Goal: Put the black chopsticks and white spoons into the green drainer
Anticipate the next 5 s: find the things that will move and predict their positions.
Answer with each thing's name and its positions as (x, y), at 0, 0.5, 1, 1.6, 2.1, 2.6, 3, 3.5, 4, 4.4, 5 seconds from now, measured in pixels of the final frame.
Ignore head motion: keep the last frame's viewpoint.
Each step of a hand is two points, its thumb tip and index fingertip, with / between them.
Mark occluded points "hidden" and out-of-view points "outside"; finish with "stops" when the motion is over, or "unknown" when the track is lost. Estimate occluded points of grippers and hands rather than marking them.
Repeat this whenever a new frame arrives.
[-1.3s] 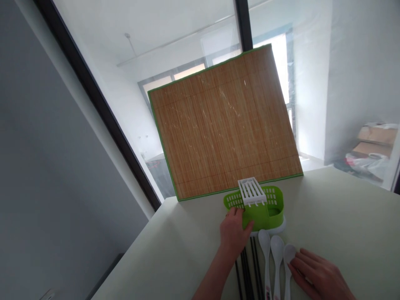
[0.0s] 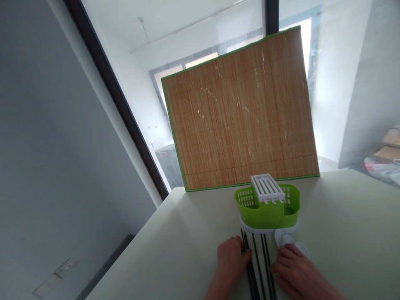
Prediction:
bunch of black chopsticks: (249, 267) (251, 268) (249, 270) (235, 262) (236, 232) (239, 239) (226, 178) (249, 188) stops
left hand: (247, 250)/(242, 250) (250, 252)/(244, 250) (244, 252)/(244, 251) (235, 244)/(237, 244) (236, 220)/(235, 217) (237, 225)/(237, 223) (224, 173)/(222, 169) (249, 179)/(248, 179) (249, 181)/(251, 179) (248, 181)/(252, 179) (250, 181)/(250, 183)
right hand: (277, 275)/(276, 280) (264, 278)/(266, 280) (264, 268)/(266, 268) (259, 260)/(262, 265) (241, 253)/(239, 248) (241, 254)/(241, 256) (260, 242)/(254, 240) (266, 251)/(259, 252) (264, 253)/(256, 254) stops

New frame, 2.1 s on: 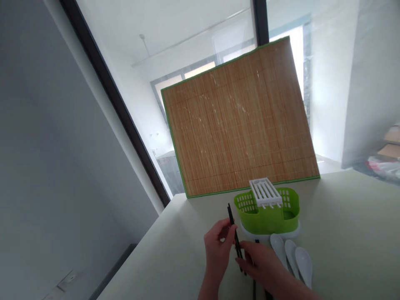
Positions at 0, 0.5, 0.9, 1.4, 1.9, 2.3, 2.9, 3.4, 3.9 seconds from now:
bunch of black chopsticks: (236, 238) (238, 246) (223, 184) (248, 193) stops
left hand: (235, 226)/(234, 222) (235, 231)/(236, 229) (221, 179)/(219, 175) (248, 183)/(247, 183) (248, 185)/(251, 183) (248, 185)/(252, 184) (250, 186)/(250, 187) (250, 189)/(251, 190) (251, 187)/(251, 191)
right hand: (242, 260)/(239, 254) (243, 260)/(243, 263) (260, 248)/(254, 246) (266, 257)/(259, 258) (264, 260)/(256, 261) stops

